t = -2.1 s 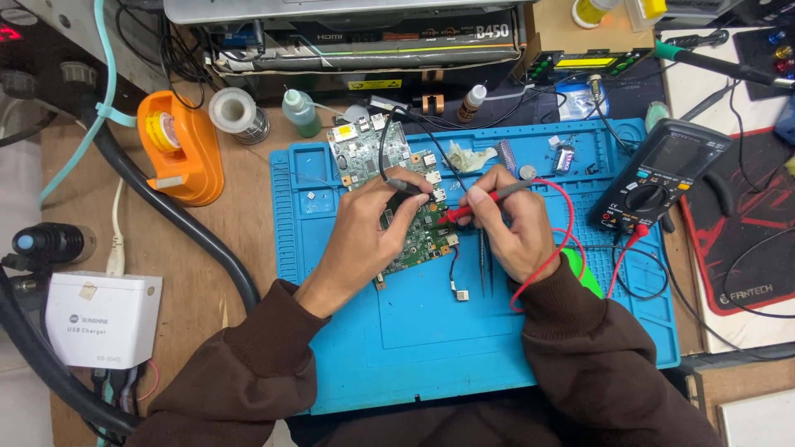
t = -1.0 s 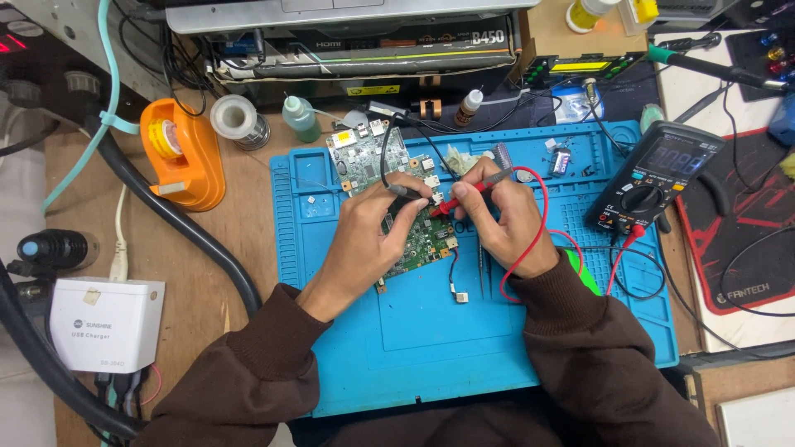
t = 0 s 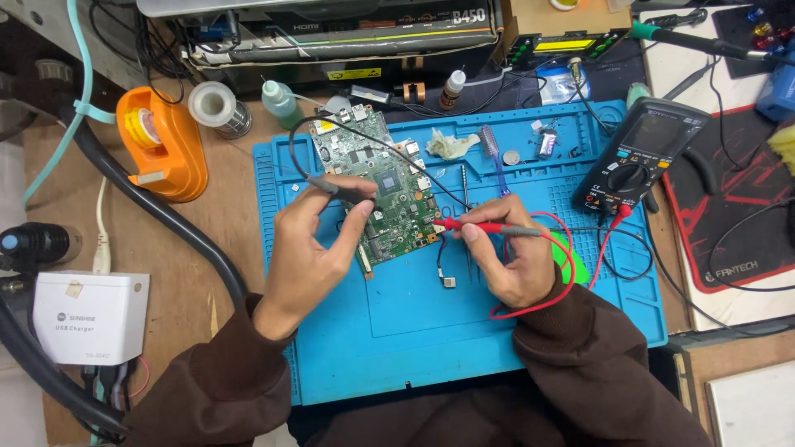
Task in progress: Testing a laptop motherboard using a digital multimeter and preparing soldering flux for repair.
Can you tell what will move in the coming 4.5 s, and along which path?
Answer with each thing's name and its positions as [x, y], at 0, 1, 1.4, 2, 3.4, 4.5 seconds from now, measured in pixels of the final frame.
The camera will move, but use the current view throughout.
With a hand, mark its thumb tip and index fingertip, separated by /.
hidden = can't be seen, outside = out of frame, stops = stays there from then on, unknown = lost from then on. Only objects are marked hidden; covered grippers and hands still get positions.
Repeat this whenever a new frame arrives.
black multimeter probe: [344, 192] [282, 202] [307, 241] [338, 259] [346, 234] [349, 240]
red multimeter probe: [488, 227] [427, 215] [442, 225] [476, 236] [447, 248] [447, 247]
left hand: [364, 205]/[376, 190] [304, 200]/[309, 192] [333, 248]/[340, 240] [354, 266]/[366, 261] [369, 238]/[377, 232] [373, 240]/[381, 236]
right hand: [466, 226]/[465, 220] [412, 212]/[409, 205] [423, 221]/[421, 218] [457, 232]/[454, 228] [429, 247]/[426, 244] [427, 246]/[425, 243]

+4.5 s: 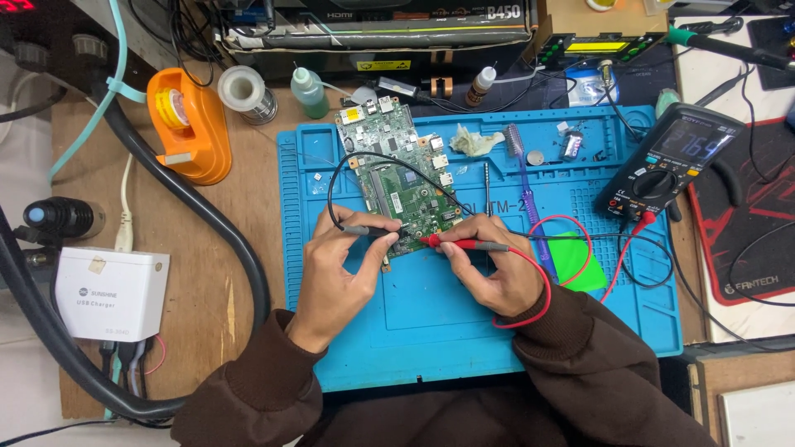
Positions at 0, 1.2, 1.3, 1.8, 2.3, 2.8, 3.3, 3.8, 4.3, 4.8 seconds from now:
black multimeter probe: [370, 231] [356, 232] [357, 232] [359, 231] [357, 230] [362, 226] [419, 187] [407, 185] [429, 199] [428, 199]
red multimeter probe: [466, 245] [457, 249] [457, 249] [456, 249] [455, 250] [458, 249] [514, 230] [511, 222] stops
left hand: [393, 232]/[402, 229] [378, 236]/[386, 233] [380, 236]/[388, 234] [380, 236]/[388, 234] [380, 235]/[388, 233] [383, 232]/[391, 229] [434, 193]/[449, 190] [428, 192]/[437, 186] [446, 205]/[456, 204] [447, 206]/[456, 203]
right hand: [446, 243]/[443, 239] [440, 246]/[435, 242] [439, 245]/[435, 241] [437, 246]/[431, 243] [436, 247]/[430, 244] [439, 247]/[431, 244] [495, 225]/[494, 220] [490, 218]/[488, 213] stops

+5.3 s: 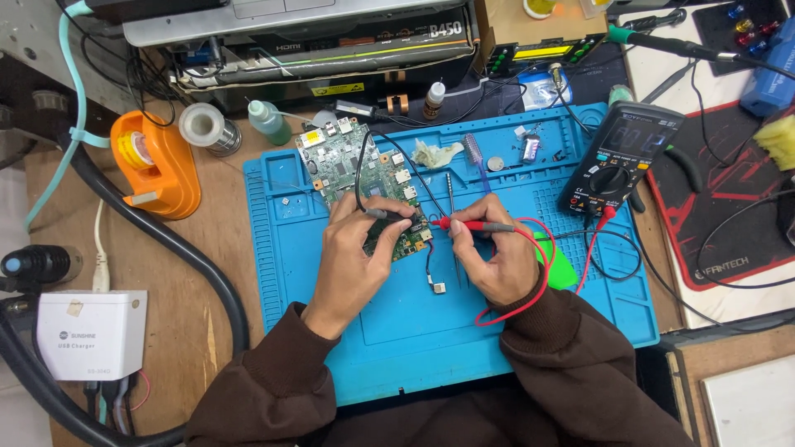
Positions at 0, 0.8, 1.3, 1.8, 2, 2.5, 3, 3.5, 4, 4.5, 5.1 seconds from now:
black multimeter probe: [389, 216] [365, 199] [365, 201] [368, 205] [367, 204] [359, 197] [333, 146] [324, 149] [327, 146] [327, 147] [327, 138]
red multimeter probe: [475, 225] [459, 210] [459, 202] [452, 208] [452, 207] [453, 204] [432, 183] [426, 172] [420, 170] stops
left hand: [405, 220]/[413, 217] [387, 198]/[396, 197] [385, 199]/[394, 198] [385, 208]/[393, 205] [384, 207]/[392, 202] [381, 201]/[387, 199] [349, 150]/[357, 139] [343, 150]/[350, 144] [345, 148]/[351, 140] stops
right hand: [457, 222]/[455, 221] [441, 207]/[437, 201] [441, 202]/[438, 199] [437, 207]/[434, 206] [435, 205]/[432, 204] [435, 202]/[430, 201] [417, 181]/[413, 173] [408, 173]/[403, 164] [402, 171]/[396, 161] [403, 171]/[392, 164] [399, 170]/[391, 165]

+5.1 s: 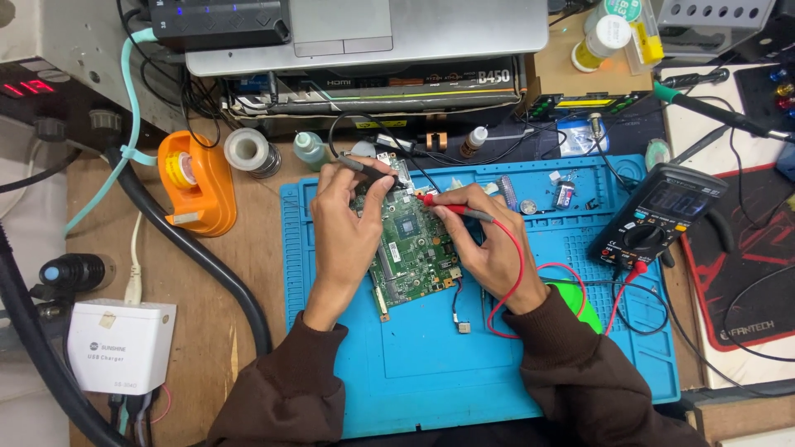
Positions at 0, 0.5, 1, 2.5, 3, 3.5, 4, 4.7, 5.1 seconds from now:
black multimeter probe: [369, 170] [371, 175] [536, 294] [573, 273] stops
red multimeter probe: [456, 209] [466, 220] [570, 276] [586, 266] stops
left hand: [386, 180]/[390, 169] [387, 183]/[397, 169] [502, 298]/[504, 276] [380, 247]/[369, 225] [358, 244]/[360, 225] [292, 257]/[316, 233] [290, 256]/[304, 221] [374, 265]/[394, 255] [374, 259]/[386, 251]
right hand: [437, 207]/[430, 201] [457, 216]/[446, 218] [551, 256]/[531, 283] [414, 357]/[417, 293] [420, 347]/[436, 280] [429, 320]/[455, 265] [455, 304]/[458, 269] [512, 273]/[528, 281] [445, 267]/[470, 276]

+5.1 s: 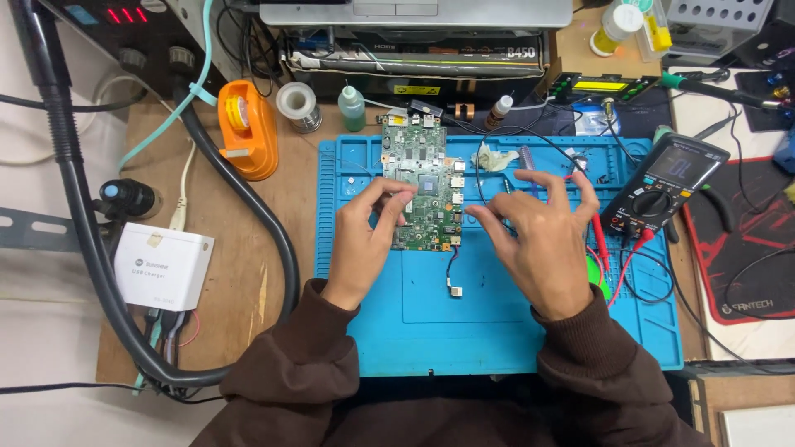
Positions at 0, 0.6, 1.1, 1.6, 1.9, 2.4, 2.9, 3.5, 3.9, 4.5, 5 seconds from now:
thin metal pick tool: hidden [478, 170] [486, 169] [477, 175] [474, 176] [470, 176] [581, 249] outside outside hidden hidden
left hand: [407, 195]/[417, 193] [388, 180]/[394, 215] [379, 202]/[401, 193] [397, 203]/[411, 196] [405, 201]/[416, 199] [416, 200]/[405, 224] [579, 249]/[564, 271] outside outside outside outside
right hand: [469, 214]/[491, 225] [481, 161]/[482, 167] [498, 172]/[490, 170] [484, 178]/[478, 174] [483, 181]/[476, 177] [478, 183]/[472, 179] [588, 231]/[586, 226] outside outside outside outside

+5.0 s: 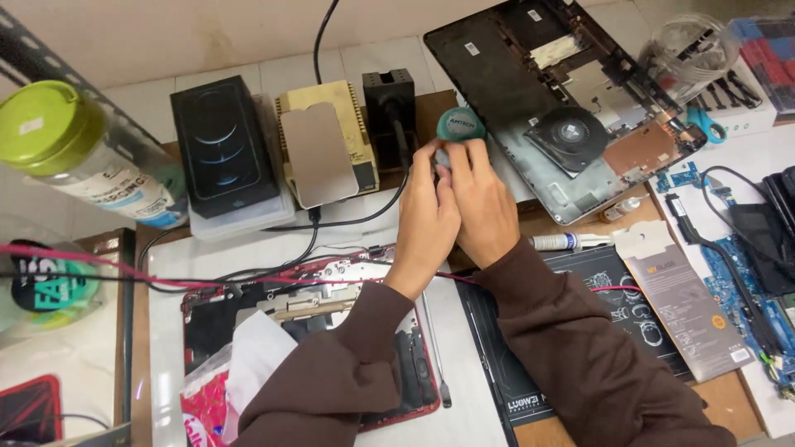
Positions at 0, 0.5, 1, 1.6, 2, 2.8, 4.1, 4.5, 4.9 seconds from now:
teal Amtech flux jar: [458, 130] [454, 131] [444, 132] [457, 164] [461, 184] [295, 396] outside outside outside
left hand: [445, 177]/[442, 138] [447, 163]/[438, 106] [452, 138]/[434, 111] [470, 184]/[440, 150] [489, 213]/[438, 163] [319, 446]/[289, 393] outside outside outside
right hand: [444, 167]/[446, 143] [470, 187]/[461, 129] [463, 185]/[439, 128] [450, 199]/[457, 134] [443, 204]/[465, 148] outside/[286, 381] outside outside outside

